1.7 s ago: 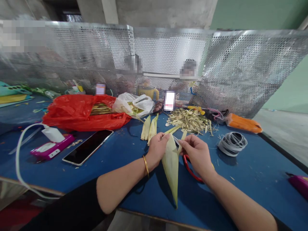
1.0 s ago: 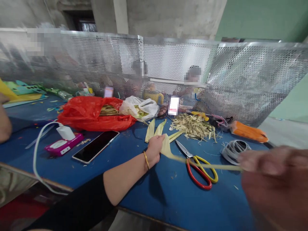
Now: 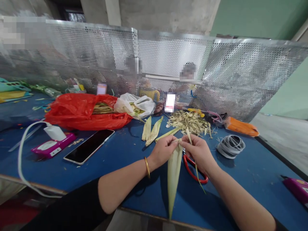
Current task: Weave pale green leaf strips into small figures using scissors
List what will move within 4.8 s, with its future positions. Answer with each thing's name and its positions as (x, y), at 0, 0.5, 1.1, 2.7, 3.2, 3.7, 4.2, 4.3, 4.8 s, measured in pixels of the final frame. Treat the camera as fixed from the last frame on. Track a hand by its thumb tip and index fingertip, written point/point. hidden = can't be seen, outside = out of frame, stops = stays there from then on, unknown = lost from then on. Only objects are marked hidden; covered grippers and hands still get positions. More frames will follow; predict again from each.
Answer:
pale green leaf (split into strips): (174, 173) (176, 176) (173, 173) (167, 168) (163, 151) (168, 158) (181, 174) stops
left hand: (179, 142)/(179, 147) (178, 142)/(179, 147) (177, 139)/(177, 145) (175, 137)/(173, 144) (165, 130)/(162, 137) (168, 134)/(167, 138) (181, 146)/(179, 149) (180, 145)/(179, 147) (176, 141)/(177, 146)

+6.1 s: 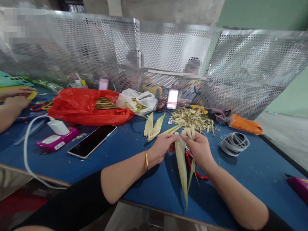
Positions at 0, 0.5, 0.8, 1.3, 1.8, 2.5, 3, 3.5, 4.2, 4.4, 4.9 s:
pale green leaf (split into strips): (181, 166) (172, 140) (172, 142) (178, 158) (182, 163) (167, 167) (166, 164) (166, 167) (167, 167) (168, 162) (167, 163)
left hand: (182, 135)/(180, 140) (167, 126)/(166, 131) (166, 126)/(166, 130) (180, 133)/(180, 137) (183, 139)/(184, 140) (181, 137)/(180, 141) (182, 133)/(179, 140) (184, 137)/(180, 143) (179, 137)/(180, 141) (175, 129)/(177, 136) (178, 132)/(179, 138)

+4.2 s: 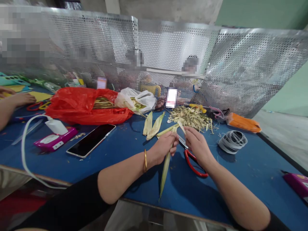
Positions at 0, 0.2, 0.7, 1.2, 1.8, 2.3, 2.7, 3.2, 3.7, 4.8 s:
pale green leaf (split into strips): (166, 166) (167, 160) (167, 161) (164, 167) (163, 161) (222, 115) (175, 132) (161, 146) (179, 138) (159, 156)
left hand: (178, 135)/(178, 139) (174, 128)/(176, 134) (176, 131)/(178, 136) (182, 135)/(179, 143) (188, 139)/(183, 147) (176, 132)/(176, 142) (181, 134)/(179, 142) (175, 127)/(171, 135) (184, 142)/(176, 147) (174, 137)/(174, 141)
right hand: (185, 131)/(180, 131) (182, 133)/(180, 131) (176, 137)/(173, 135) (180, 131)/(177, 132) (186, 131)/(190, 136) (249, 111)/(247, 117) (168, 159)/(167, 157) (171, 148)/(171, 148) (182, 134)/(183, 136) (202, 140)/(201, 138)

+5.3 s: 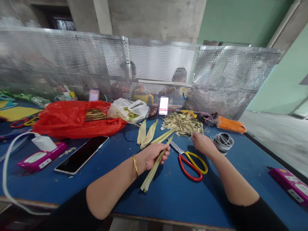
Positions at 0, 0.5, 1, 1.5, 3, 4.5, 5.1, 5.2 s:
red and yellow handled scissors: (188, 161) (188, 161) (188, 161) (188, 161) (214, 179) (203, 167) stops
thin grey wire tie: hidden hidden hidden (192, 136) (175, 143) (173, 147) (170, 152) (170, 149)
left hand: (170, 146)/(168, 151) (167, 147)/(167, 151) (170, 147)/(168, 151) (171, 148)/(168, 152) (162, 143)/(161, 145) (175, 145)/(171, 152) (172, 141)/(170, 150) (170, 141)/(169, 149)
right hand: (194, 139)/(192, 140) (190, 144)/(188, 144) (195, 143)/(196, 146) (194, 135)/(193, 136) (203, 175)/(201, 173) (172, 141)/(171, 142) (171, 141)/(170, 144) (170, 144)/(169, 149)

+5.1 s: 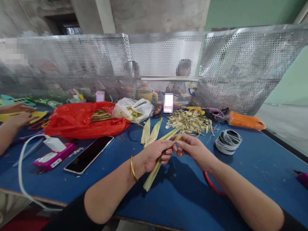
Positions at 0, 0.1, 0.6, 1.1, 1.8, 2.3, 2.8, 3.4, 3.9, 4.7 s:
pale green leaf (split into strips): (157, 167) (157, 165) (157, 164) (157, 162) (158, 159) (173, 160) (159, 145) (158, 152) (183, 157) (181, 154)
thin grey wire tie: (174, 154) (174, 150) (175, 149) (177, 146) (175, 150) (178, 152) (171, 144) (172, 147) (183, 151) (181, 150)
left hand: (176, 142)/(174, 151) (174, 141)/(173, 150) (174, 141)/(174, 149) (172, 138)/(175, 145) (176, 143)/(174, 152) (174, 158)/(174, 168) (169, 136)/(170, 145) (170, 141)/(173, 149) (181, 156)/(183, 165) (179, 155)/(180, 163)
right hand: (174, 142)/(174, 145) (173, 145)/(173, 150) (174, 147)/(176, 148) (177, 141)/(178, 149) (185, 135)/(186, 139) (180, 144)/(182, 149) (175, 148)/(177, 156) (174, 150)/(179, 160) (182, 136)/(188, 146) (181, 137)/(186, 146)

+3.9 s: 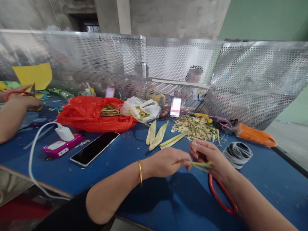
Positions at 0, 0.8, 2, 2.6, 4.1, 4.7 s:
pale green leaf (split into strips): (190, 164) (189, 161) (175, 148) (181, 178) (166, 171) (168, 172)
thin grey wire tie: (191, 158) (189, 156) (180, 150) (180, 168) (177, 155) (181, 152)
left hand: (188, 162)/(189, 173) (186, 161)/(186, 170) (179, 145)/(179, 154) (177, 178)/(175, 187) (179, 149)/(181, 151) (180, 149)/(181, 152)
right hand: (192, 143)/(197, 154) (191, 143)/(195, 154) (185, 148)/(185, 158) (179, 167)/(186, 178) (178, 156)/(175, 156) (183, 150)/(185, 155)

